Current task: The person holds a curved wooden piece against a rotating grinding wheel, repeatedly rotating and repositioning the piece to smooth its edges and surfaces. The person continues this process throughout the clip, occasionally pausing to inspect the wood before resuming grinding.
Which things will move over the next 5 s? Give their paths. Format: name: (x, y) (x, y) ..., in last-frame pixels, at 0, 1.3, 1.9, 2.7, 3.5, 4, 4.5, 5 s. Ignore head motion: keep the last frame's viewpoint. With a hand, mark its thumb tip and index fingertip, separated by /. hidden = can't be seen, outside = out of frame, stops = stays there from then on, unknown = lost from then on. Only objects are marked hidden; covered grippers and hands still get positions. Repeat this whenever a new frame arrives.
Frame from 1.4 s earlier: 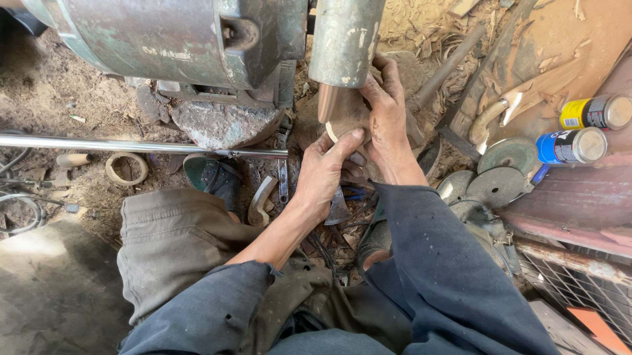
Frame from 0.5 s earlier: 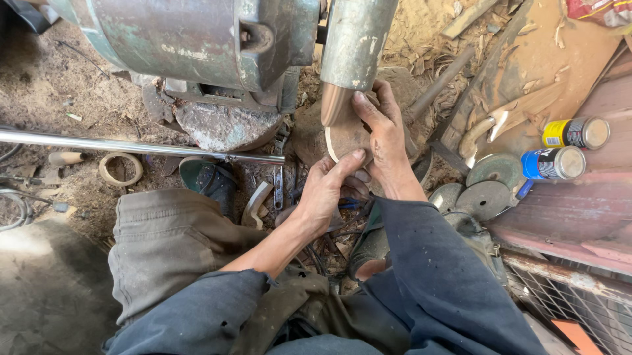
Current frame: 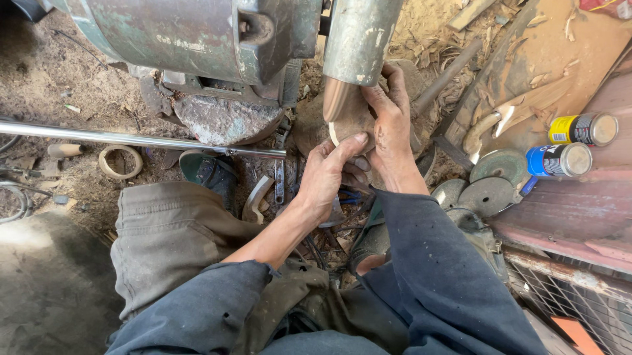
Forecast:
curved wooden workpiece: (353, 118) (381, 185) (359, 120) (349, 109) (371, 133) (379, 147) (360, 140) (350, 130)
left hand: (357, 137)/(364, 145) (345, 169)/(354, 130) (369, 163)/(369, 160) (350, 134)/(353, 137) (342, 173)/(332, 130) (321, 177)/(330, 136) (319, 153)/(319, 127) (321, 153)/(322, 119)
right hand: (368, 81)/(370, 67) (394, 169)/(380, 160) (370, 119)/(372, 87) (357, 94)/(375, 59) (403, 144)/(408, 100) (420, 173)/(404, 112) (397, 158)/(393, 113) (372, 147)/(374, 106)

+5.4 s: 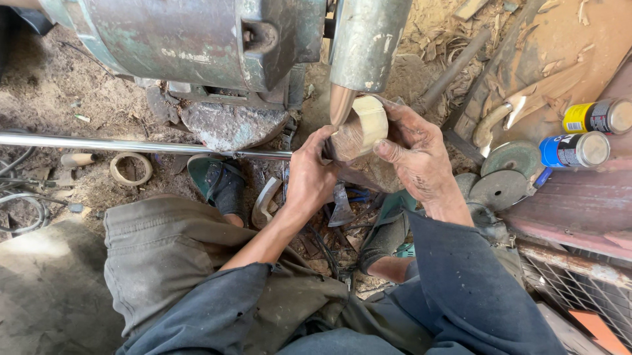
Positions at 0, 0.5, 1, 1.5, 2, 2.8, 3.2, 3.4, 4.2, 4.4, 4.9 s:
left hand: (344, 160)/(336, 129) (326, 151)/(325, 124) (351, 163)/(342, 130) (369, 173)/(357, 146) (363, 170)/(354, 142) (376, 183)/(369, 152) (378, 182)/(369, 154) (378, 181)/(346, 141) (372, 181)/(359, 149) (372, 178)/(357, 151) (369, 166)/(366, 146)
right hand: (376, 146)/(375, 105) (380, 152)/(383, 112) (384, 142)/(376, 105) (382, 127)/(371, 103) (378, 129)/(371, 100) (368, 122)/(365, 102) (366, 108)/(362, 88) (388, 105)/(379, 82) (376, 132)/(369, 93) (377, 125)/(369, 90) (375, 110)/(371, 78)

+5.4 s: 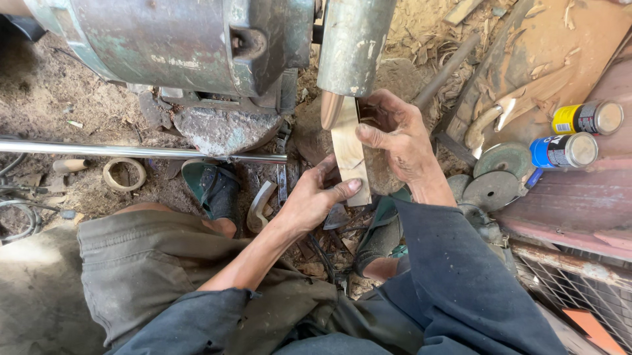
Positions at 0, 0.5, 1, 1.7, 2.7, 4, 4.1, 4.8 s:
curved wooden workpiece: (349, 146) (348, 144) (346, 146) (345, 136) (351, 156) (355, 114) (353, 116) (350, 118)
left hand: (359, 185)/(348, 154) (355, 171)/(349, 150) (355, 179)/(340, 152) (352, 171)/(345, 147) (353, 208)/(326, 163) (355, 136)/(360, 128) (355, 134)/(358, 128) (354, 131)/(358, 126)
right hand: (358, 132)/(357, 102) (363, 114)/(361, 89) (358, 127)/(359, 97) (359, 103)/(363, 82) (373, 164)/(371, 101) (377, 61)/(373, 31) (379, 58)/(373, 29) (379, 61)/(382, 28)

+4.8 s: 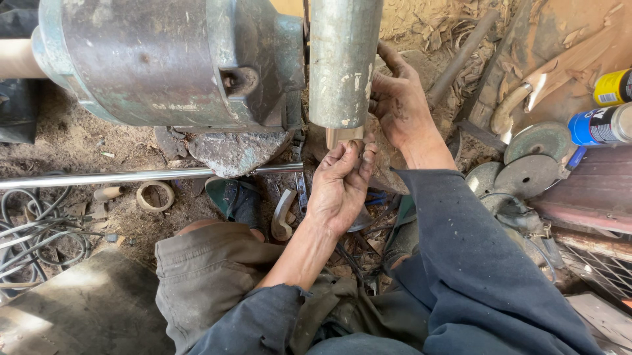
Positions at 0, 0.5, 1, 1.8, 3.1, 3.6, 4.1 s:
curved wooden workpiece: (348, 133) (339, 134) (335, 151) (336, 142) (346, 130) (337, 136) (335, 154)
left hand: (352, 146)/(356, 140) (348, 166)/(349, 162) (342, 195)/(351, 186) (350, 186)/(349, 171) (353, 149)/(352, 137) (345, 170)/(344, 165) (335, 188)/(350, 184)
right hand: (370, 75)/(372, 39) (349, 106)/(362, 60) (337, 150)/(354, 88) (343, 118)/(361, 65) (368, 73)/(375, 38) (348, 103)/(363, 55) (338, 146)/(357, 86)

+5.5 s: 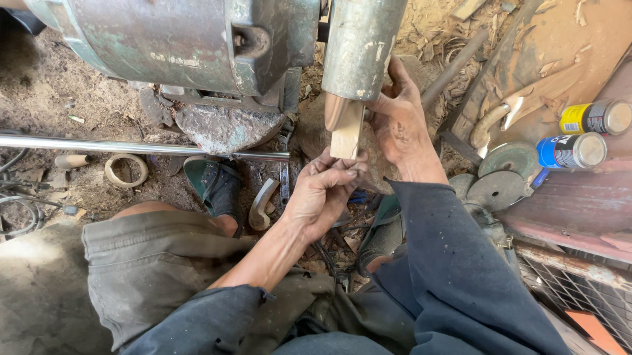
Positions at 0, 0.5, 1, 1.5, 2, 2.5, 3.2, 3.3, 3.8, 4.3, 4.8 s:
curved wooden workpiece: (349, 120) (351, 116) (354, 115) (380, 116) (369, 148) (356, 142) (355, 141) (356, 140) (356, 140) (358, 141) (358, 146)
left hand: (350, 174)/(354, 147) (356, 151)/(353, 136) (356, 141)/(359, 126) (361, 177)/(348, 145) (336, 178)/(332, 143) (320, 158)/(316, 128) (323, 164)/(323, 130) (318, 159)/(316, 124) (333, 167)/(331, 136) (352, 180)/(345, 150) (365, 193)/(355, 159)
right hand: (363, 93)/(378, 46) (379, 69)/(389, 35) (384, 61)/(390, 26) (405, 130)/(406, 61) (392, 172)/(396, 118) (387, 156)/(386, 125) (382, 151)/(383, 121) (382, 152)/(382, 124) (384, 144)/(381, 119) (384, 138)/(372, 118) (377, 132)/(370, 116)

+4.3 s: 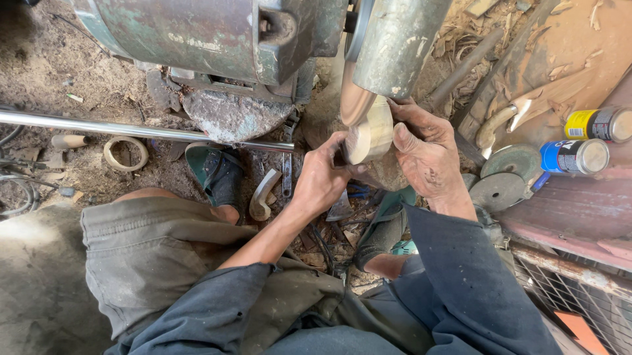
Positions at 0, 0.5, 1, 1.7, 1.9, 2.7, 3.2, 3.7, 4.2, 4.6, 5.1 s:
curved wooden workpiece: (370, 131) (370, 136) (370, 139) (390, 161) (389, 168) (367, 139) (368, 143) (366, 145) (354, 145) (365, 142) (366, 134)
left hand: (360, 170)/(354, 140) (373, 184)/(363, 150) (376, 189)/(369, 157) (373, 180)/(370, 161) (374, 193)/(384, 180) (369, 170)/(346, 134) (375, 171)/(365, 151) (366, 164)/(366, 162) (349, 153)/(351, 153) (363, 162)/(363, 147) (368, 165)/(363, 134)
right hand: (400, 128)/(388, 107) (392, 122)/(385, 106) (388, 114)/(382, 99) (416, 157)/(423, 113) (423, 162)/(422, 116) (389, 143)/(387, 99) (379, 123)/(376, 95) (384, 112)/(385, 81) (380, 108)/(385, 83) (380, 116)/(387, 81) (376, 134)/(380, 95)

